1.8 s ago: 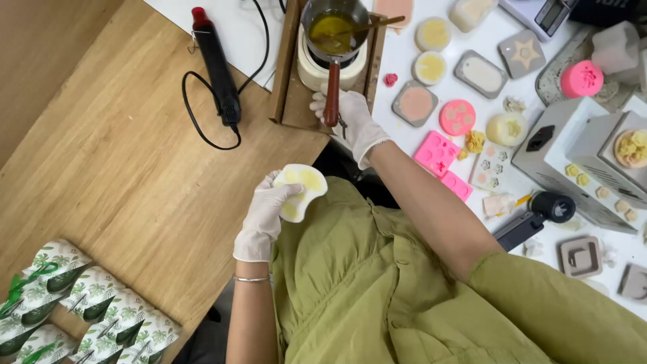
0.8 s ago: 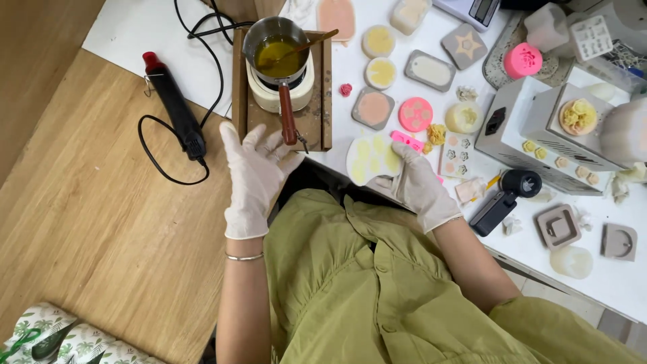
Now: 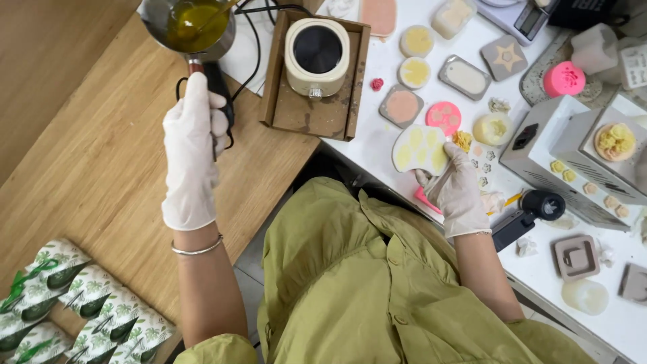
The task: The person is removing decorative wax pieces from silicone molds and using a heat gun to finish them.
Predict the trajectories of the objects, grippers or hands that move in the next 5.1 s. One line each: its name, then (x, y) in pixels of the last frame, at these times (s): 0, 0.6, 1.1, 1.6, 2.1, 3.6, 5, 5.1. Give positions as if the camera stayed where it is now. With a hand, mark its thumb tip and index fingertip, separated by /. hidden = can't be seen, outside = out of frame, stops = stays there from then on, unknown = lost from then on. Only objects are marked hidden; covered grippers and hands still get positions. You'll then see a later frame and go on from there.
white silicone leaf mold: (421, 151) (415, 153) (409, 155) (411, 157) (383, 182) (352, 183) (369, 167) (379, 161)
small steel saucepan with wooden handle: (192, 20) (140, 112) (161, 130) stops
left hand: (196, 77)/(217, 106) (160, 153)/(185, 165) (179, 159)/(200, 170) (136, 163)/(123, 160) (379, 168)/(384, 161) (343, 164)/(347, 165) (355, 147)/(366, 147) (367, 142)/(378, 142)
right hand: (450, 144)/(435, 137) (441, 147)/(432, 141) (437, 148)/(427, 141) (442, 147)/(431, 142) (404, 155)/(386, 158) (433, 102)/(432, 86) (507, 185)/(510, 178) (524, 219)/(531, 216)

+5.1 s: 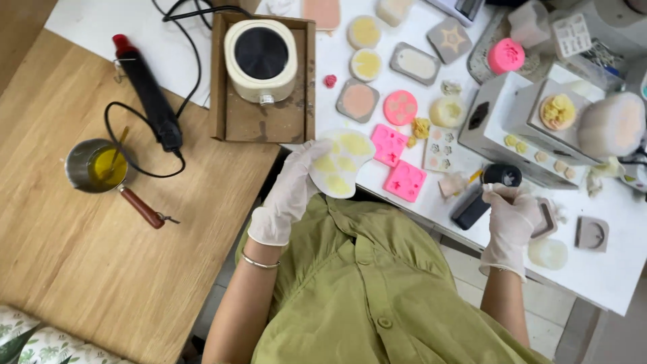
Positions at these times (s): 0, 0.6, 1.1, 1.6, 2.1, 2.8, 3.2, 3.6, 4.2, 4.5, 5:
white silicone leaf mold: (341, 162) (392, 150) (387, 159) (382, 161) (379, 163) (380, 164) (381, 164) (383, 163) (380, 161) (373, 145) (381, 141)
yellow wax leaf: hidden (408, 140) (405, 157) (400, 160) (397, 161) (399, 163) (400, 162) (401, 161) (398, 159) (389, 136) (398, 131)
left hand: (325, 145)/(337, 142) (397, 149)/(384, 123) (396, 162)/(389, 142) (392, 163)/(386, 144) (387, 162)/(379, 136) (387, 163)/(381, 135) (390, 164)/(386, 139) (390, 165)/(380, 131) (387, 161)/(380, 135) (379, 144)/(374, 122) (382, 142)/(380, 123)
right hand: (488, 194)/(494, 190) (468, 139)/(455, 131) (413, 136)/(410, 139) (408, 140)/(399, 142) (405, 140)/(396, 143) (405, 142)/(395, 144) (406, 142)/(395, 142) (409, 140)/(394, 141) (410, 140)/(397, 134) (423, 142)/(425, 119) (393, 156)/(413, 118)

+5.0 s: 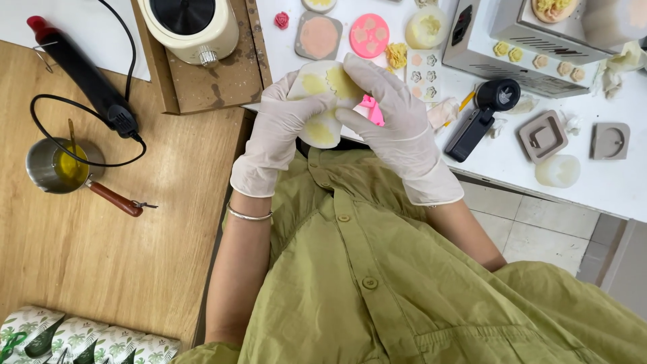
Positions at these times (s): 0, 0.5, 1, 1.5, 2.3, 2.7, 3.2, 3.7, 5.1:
white silicone leaf mold: (323, 100) (324, 100) (323, 100) (323, 99) (321, 96) (321, 97) (323, 103) (328, 109) (337, 110)
yellow wax leaf: (342, 83) (340, 82) (337, 81) (336, 80) (333, 77) (335, 79) (340, 84) (345, 89) (358, 88)
left hand: (327, 100)/(324, 75) (325, 98)/(321, 70) (334, 102)/(327, 73) (336, 102)/(330, 70) (331, 98)/(324, 70) (332, 101)/(326, 71) (331, 97)/(329, 76) (312, 73)/(323, 80) (321, 74)/(335, 74)
right hand: (340, 115)/(350, 65) (341, 111)/(355, 66) (348, 110)/(354, 67) (348, 111)/(357, 71) (347, 104)/(359, 60) (350, 105)/(356, 66) (346, 109)/(356, 73) (340, 109)/(350, 83) (351, 102)/(355, 87)

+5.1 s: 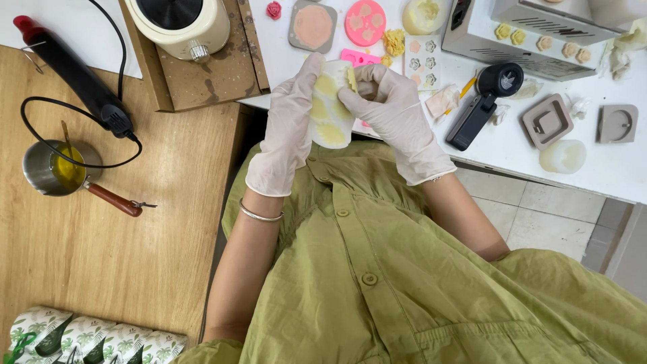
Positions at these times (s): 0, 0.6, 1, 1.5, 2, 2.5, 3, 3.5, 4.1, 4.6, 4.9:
white silicone leaf mold: (331, 103) (331, 103) (333, 102) (339, 101) (342, 98) (342, 98) (349, 107) (357, 113) (357, 110) (359, 106) (324, 107)
yellow wax leaf: (351, 79) (350, 74) (348, 72) (352, 68) (352, 65) (355, 68) (355, 77) (362, 81) (366, 78) (386, 59) (394, 60)
left hand: (312, 66)/(327, 65) (306, 68)/(321, 65) (310, 66)/(325, 73) (312, 65)/(329, 71) (318, 63)/(332, 66) (319, 67)/(336, 68) (329, 68)/(339, 68) (335, 76)/(339, 68) (334, 79)/(332, 63) (328, 78)/(329, 69) (305, 81)/(306, 75)
right hand: (345, 94)/(348, 78) (350, 87)/(353, 76) (346, 87)/(357, 72) (347, 82)/(359, 68) (352, 75)/(358, 60) (352, 79)/(359, 62) (351, 85)/(361, 52) (352, 90)/(360, 54) (355, 86)/(363, 52) (406, 45)/(387, 38) (428, 35)/(396, 33)

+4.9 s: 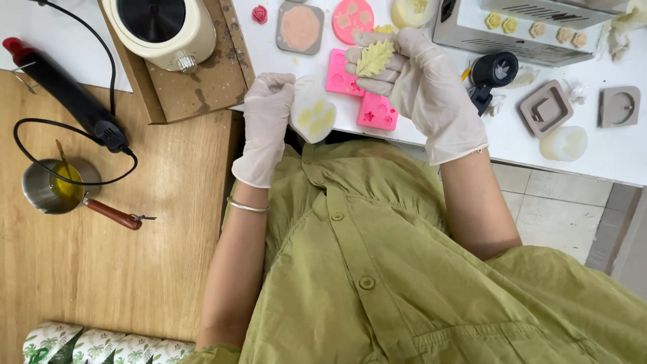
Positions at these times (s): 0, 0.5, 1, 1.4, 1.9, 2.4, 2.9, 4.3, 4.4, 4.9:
white silicone leaf mold: (311, 109) (306, 99) (284, 98) stops
yellow wax leaf: (374, 58) (377, 54) (380, 44) (375, 39) (375, 41) (374, 42) (377, 41) outside outside outside
left hand: (292, 84)/(292, 78) (300, 68)/(294, 60) (367, 64)/(360, 40) (358, 57)/(347, 40) (358, 55)/(345, 34) (360, 54)/(347, 33) (362, 53)/(349, 32) outside outside outside
right hand: (406, 29)/(375, 30) (397, 37)/(369, 34) (399, 23)/(398, 32) (409, 13)/(393, 21) (407, 21)/(389, 29) (403, 27)/(379, 30) (404, 28)/(380, 30) outside outside (609, 5)/outside

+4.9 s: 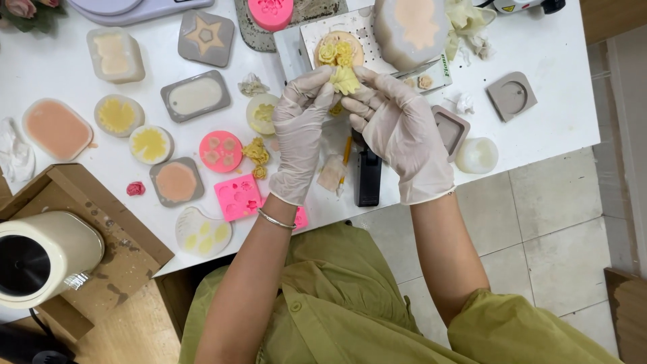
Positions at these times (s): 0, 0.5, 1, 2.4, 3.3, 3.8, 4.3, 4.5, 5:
yellow wax leaf: (345, 79) (354, 78) (367, 68) (371, 71) (423, 121) (312, 165) (273, 189) (269, 192) (266, 193)
black handheld fan: (367, 170) (367, 170) (367, 170) (367, 170) (361, 189) (188, 275) (181, 264) (197, 264) (202, 275)
left hand: (329, 91)/(324, 75) (340, 90)/(336, 74) (342, 102)/(326, 69) (294, 151)/(297, 139) (376, 201)/(344, 181) (192, 283)/(220, 255) (214, 258)/(224, 251) (221, 261)/(230, 249) (222, 273)/(236, 261)
right hand: (386, 78)/(359, 74) (391, 80)/(367, 72) (415, 69)/(383, 56) (418, 82)/(397, 81) (491, 135)/(458, 138) (377, 163)/(351, 168) (328, 182)/(309, 189) (320, 182)/(301, 189) (318, 183)/(300, 188)

